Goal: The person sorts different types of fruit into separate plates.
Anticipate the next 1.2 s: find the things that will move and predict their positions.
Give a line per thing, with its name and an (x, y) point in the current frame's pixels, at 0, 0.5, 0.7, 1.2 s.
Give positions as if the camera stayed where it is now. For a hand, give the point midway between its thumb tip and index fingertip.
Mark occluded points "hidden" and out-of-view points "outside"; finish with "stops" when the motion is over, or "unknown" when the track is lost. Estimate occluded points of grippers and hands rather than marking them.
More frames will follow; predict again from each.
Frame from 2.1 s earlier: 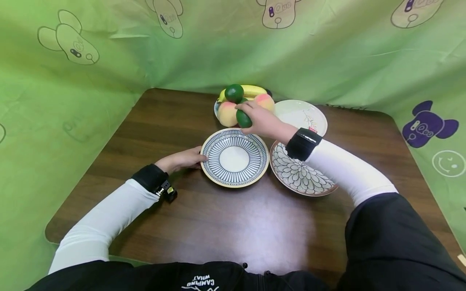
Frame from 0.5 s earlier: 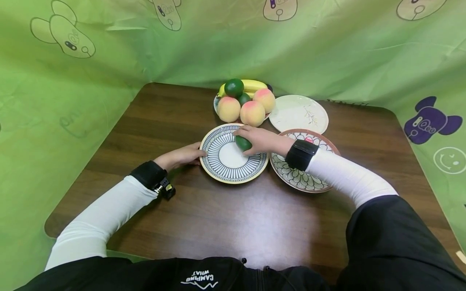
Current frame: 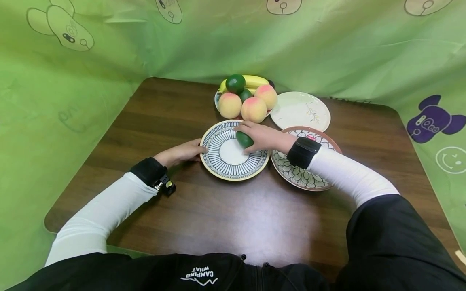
right hand: (239, 141) (237, 138) (237, 133) (234, 105)

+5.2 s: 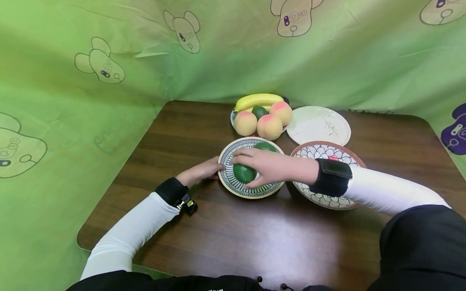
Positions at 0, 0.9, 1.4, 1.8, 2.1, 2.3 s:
dark green avocado: (245, 172) (258, 183) stops
right hand: (238, 176) (250, 189) (251, 188) (251, 189) (251, 173) (252, 150)

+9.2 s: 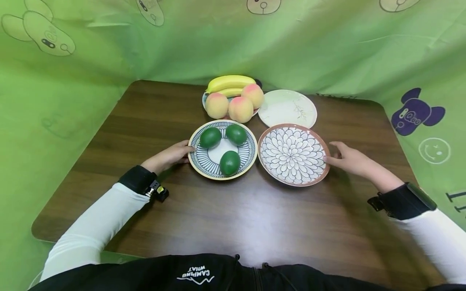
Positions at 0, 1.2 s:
left hand: (194, 146) (215, 95)
right hand: (334, 149) (321, 162)

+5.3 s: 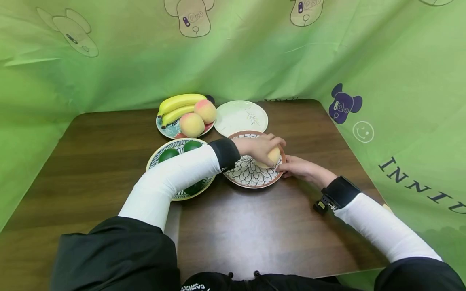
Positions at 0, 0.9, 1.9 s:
left hand: (281, 155) (211, 110) (195, 117)

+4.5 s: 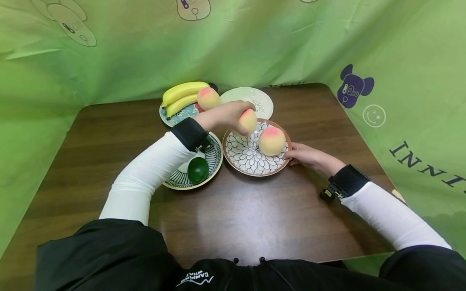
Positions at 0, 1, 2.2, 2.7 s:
yellow-pink peach: (246, 121) (253, 129) (251, 133) (248, 133)
left hand: (253, 122) (259, 129) (259, 131) (247, 121)

